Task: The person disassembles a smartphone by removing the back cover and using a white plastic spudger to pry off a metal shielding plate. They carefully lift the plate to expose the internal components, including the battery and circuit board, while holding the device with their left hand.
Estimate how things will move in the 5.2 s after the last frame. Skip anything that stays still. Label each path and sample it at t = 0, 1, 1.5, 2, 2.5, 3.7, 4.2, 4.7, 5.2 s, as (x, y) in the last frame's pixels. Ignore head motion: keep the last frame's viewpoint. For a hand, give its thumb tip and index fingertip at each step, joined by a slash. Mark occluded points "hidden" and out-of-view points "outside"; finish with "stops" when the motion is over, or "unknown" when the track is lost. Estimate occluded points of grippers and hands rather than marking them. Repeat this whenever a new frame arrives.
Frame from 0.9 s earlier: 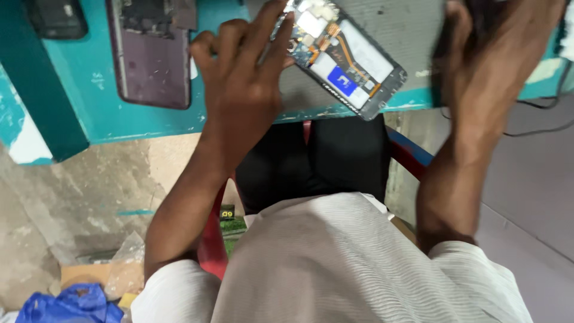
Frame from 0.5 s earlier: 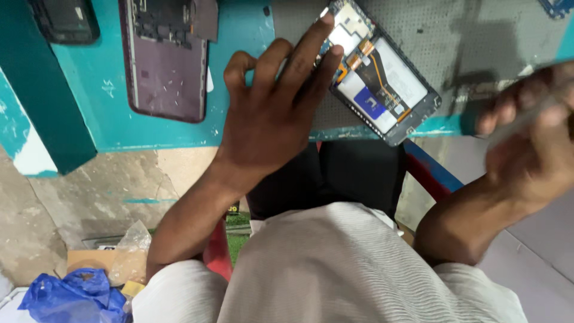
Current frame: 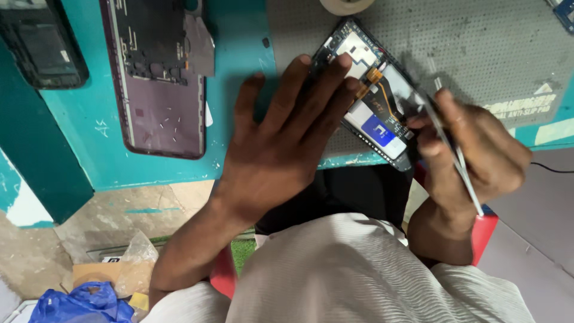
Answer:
silver metal tweezers: (453, 153) (415, 128) (429, 131) (412, 126) (414, 130) (416, 138) (520, 91) (497, 44) (497, 44)
left hand: (323, 118)/(346, 84) (323, 116)/(345, 80) (321, 115)/(341, 78) (324, 115)/(343, 78) (321, 113)/(340, 75) (326, 112)/(344, 73) (329, 127)/(320, 82) (330, 121)/(318, 89) (320, 117)/(311, 83)
right hand: (425, 139)/(444, 107) (397, 117)/(413, 99) (403, 117)/(414, 88) (393, 114)/(406, 103) (394, 127)/(410, 115) (395, 125)/(412, 111) (505, 98)/(514, 71) (425, 144)/(455, 125) (371, 123)/(369, 105)

